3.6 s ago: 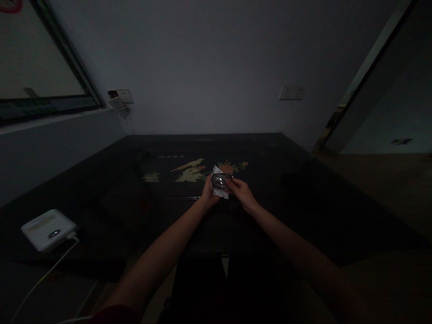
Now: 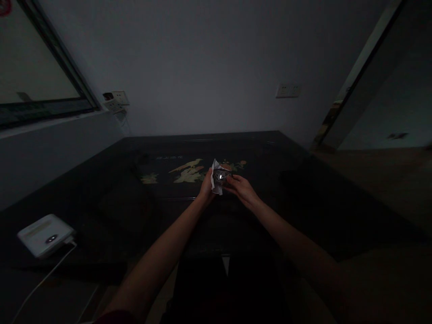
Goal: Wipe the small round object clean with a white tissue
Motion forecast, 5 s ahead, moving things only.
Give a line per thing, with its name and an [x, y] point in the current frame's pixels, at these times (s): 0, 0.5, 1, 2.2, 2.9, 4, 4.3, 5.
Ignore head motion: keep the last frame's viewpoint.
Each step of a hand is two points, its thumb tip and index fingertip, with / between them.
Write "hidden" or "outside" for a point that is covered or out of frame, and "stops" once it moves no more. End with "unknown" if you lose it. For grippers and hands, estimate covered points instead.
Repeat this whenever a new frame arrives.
left hand: [212, 167]/[221, 168] [220, 172]/[223, 170] [211, 167]/[218, 170] stops

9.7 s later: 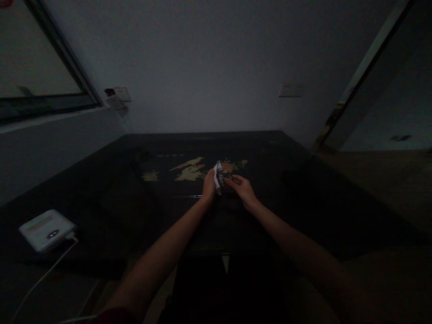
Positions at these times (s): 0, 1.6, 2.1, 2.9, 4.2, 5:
small round glass cup: [225, 178] [236, 178] [240, 179] [247, 175] stops
white tissue: [217, 177] [220, 182] [234, 179] [240, 181] [240, 179] [237, 180]
left hand: [213, 168]/[219, 171] [225, 173]/[225, 171] [233, 186]/[240, 173] [236, 194]/[248, 177] [234, 192]/[243, 172] [234, 190]/[243, 174]
right hand: [224, 180]/[227, 177] [245, 172]/[239, 171] [248, 169]/[240, 170] [253, 165]/[245, 167] stops

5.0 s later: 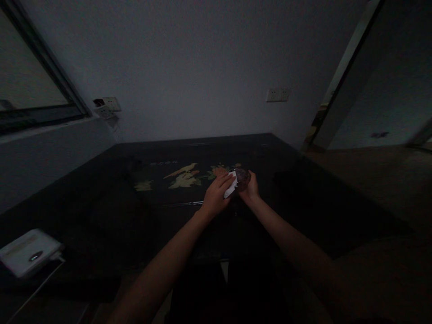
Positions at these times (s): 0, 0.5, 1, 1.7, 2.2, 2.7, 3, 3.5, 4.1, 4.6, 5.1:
small round glass cup: [240, 178] [237, 180] [236, 184] [236, 183] [237, 181] [239, 180] [238, 180] [236, 182] stops
right hand: [247, 171]/[241, 170] [246, 171]/[239, 172] [240, 172]/[236, 175] [238, 173]/[234, 173] [243, 171]/[237, 170] [247, 170]/[241, 169] [244, 169]/[239, 171] [240, 171]/[235, 174] [237, 173]/[232, 174] stops

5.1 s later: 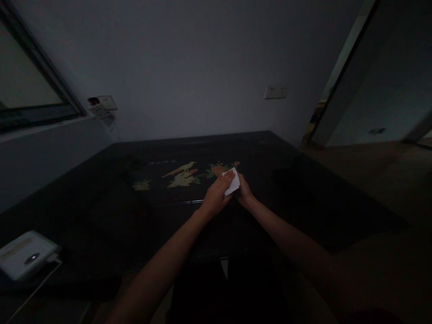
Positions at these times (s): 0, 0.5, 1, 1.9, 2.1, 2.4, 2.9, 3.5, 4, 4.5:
right hand: [235, 172]/[231, 174] [235, 172]/[231, 173] [236, 172]/[232, 174] [235, 172]/[232, 175] [236, 172]/[232, 174] [239, 171]/[235, 173] [244, 167]/[238, 169] [239, 170]/[237, 175] [243, 167]/[238, 170] [245, 167]/[239, 168]

